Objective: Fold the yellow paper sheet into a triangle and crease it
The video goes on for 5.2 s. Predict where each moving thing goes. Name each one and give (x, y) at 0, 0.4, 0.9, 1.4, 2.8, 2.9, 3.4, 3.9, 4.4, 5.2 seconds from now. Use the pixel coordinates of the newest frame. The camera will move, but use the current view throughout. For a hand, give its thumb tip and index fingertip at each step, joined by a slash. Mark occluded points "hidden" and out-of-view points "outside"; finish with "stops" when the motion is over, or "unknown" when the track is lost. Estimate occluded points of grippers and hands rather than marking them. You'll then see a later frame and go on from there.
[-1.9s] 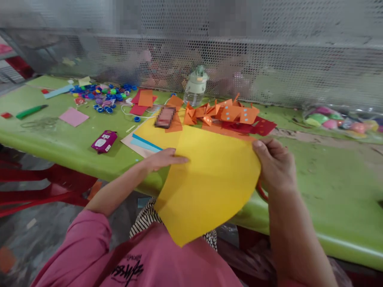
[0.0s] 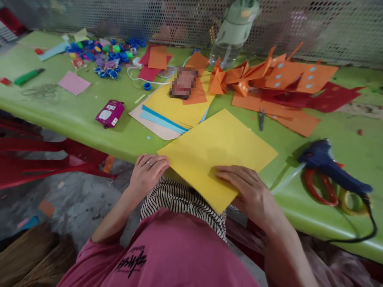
yellow paper sheet: (218, 157) (216, 146) (208, 148) (204, 145) (205, 146) (204, 145) (201, 147) (203, 150) (202, 152) (203, 149)
left hand: (167, 164)/(169, 163) (167, 156)/(166, 154) (160, 159)/(158, 155) (156, 164)/(152, 165) (156, 165)/(153, 163) (157, 165)/(154, 165) (159, 168)/(153, 170) (162, 176)/(155, 178) (157, 179)/(151, 180) (171, 168)/(168, 183)
right hand: (224, 184)/(216, 175) (225, 157)/(236, 167) (215, 155)/(229, 163) (211, 153)/(229, 161) (212, 152)/(224, 155) (211, 151)/(223, 154) (210, 148)/(222, 152) (211, 150)/(224, 156) (210, 151)/(223, 156) (212, 149)/(218, 141)

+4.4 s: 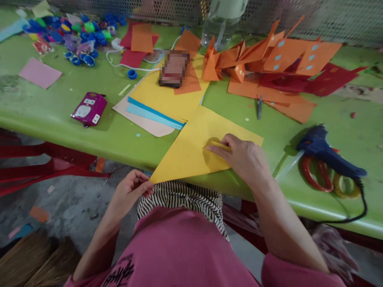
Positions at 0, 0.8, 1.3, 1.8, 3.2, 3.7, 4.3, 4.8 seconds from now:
yellow paper sheet: (199, 146) (200, 143) (202, 142) (212, 134) (211, 141) (212, 144) (223, 127) (226, 127)
left hand: (152, 180)/(146, 180) (166, 167)/(164, 183) (186, 157)/(192, 142) (189, 155)/(196, 135) (195, 163)/(195, 135) (193, 160)/(195, 136) (216, 144)/(209, 123) (220, 142)/(209, 122)
right hand: (206, 144)/(220, 148) (209, 142)/(215, 133) (209, 145)/(204, 145) (199, 162)/(191, 147) (196, 200)/(205, 157) (223, 180)/(248, 144) (230, 169)/(227, 145) (216, 185)/(209, 170)

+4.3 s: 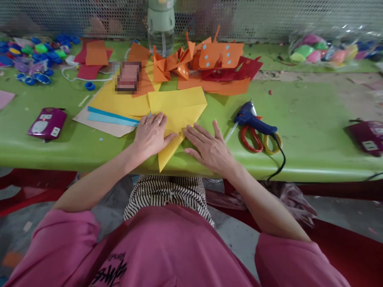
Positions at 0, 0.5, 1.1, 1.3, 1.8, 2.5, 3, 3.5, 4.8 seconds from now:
yellow paper sheet: (175, 116) (175, 116) (174, 112) (173, 108) (175, 113) (177, 117) (181, 126) (180, 123) (177, 124)
left hand: (174, 132)/(167, 116) (176, 130)/(166, 116) (162, 117)/(164, 122) (161, 119)/(163, 122) (179, 128)/(175, 113) (178, 135)/(174, 114) (174, 149)/(173, 125) (158, 170)/(170, 157) (157, 169)/(166, 159)
right hand: (185, 150)/(182, 131) (176, 165)/(167, 154) (185, 138)/(177, 135) (182, 145)/(168, 140) (180, 150)/(165, 148) (184, 140)/(182, 130) (188, 144)/(189, 128) (190, 145)/(196, 124) (194, 131)/(214, 107)

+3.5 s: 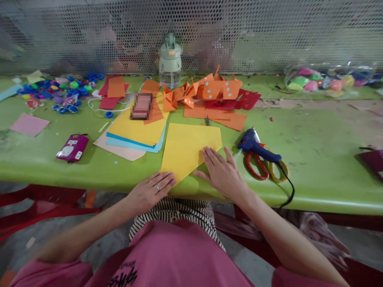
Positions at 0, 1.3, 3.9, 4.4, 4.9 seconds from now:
yellow paper sheet: (186, 149) (183, 150) (183, 129) (182, 113) (188, 136)
blue hot glue gun: (255, 145) (255, 145) (253, 138) (267, 133) (286, 139)
red tape roll: (256, 166) (256, 166) hidden (278, 168) (287, 158)
yellow tape roll: (278, 171) (278, 171) (285, 171) (296, 166) (305, 162)
left hand: (165, 193)/(176, 181) (163, 193)/(173, 183) (157, 120)/(151, 128) (175, 123)/(164, 133) unknown
right hand: (195, 170)/(201, 150) (199, 157)/(217, 135) (231, 154)/(230, 148) (258, 152)/(252, 145) (233, 172)/(263, 97)

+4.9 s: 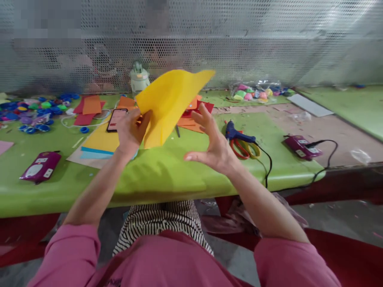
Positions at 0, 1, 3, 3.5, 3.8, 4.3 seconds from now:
yellow paper sheet: (157, 138) (172, 174) (172, 150) (171, 151) stops
right hand: (182, 156)/(194, 102) (198, 175)/(189, 168) (194, 155)/(206, 163) (191, 153)/(200, 160) stops

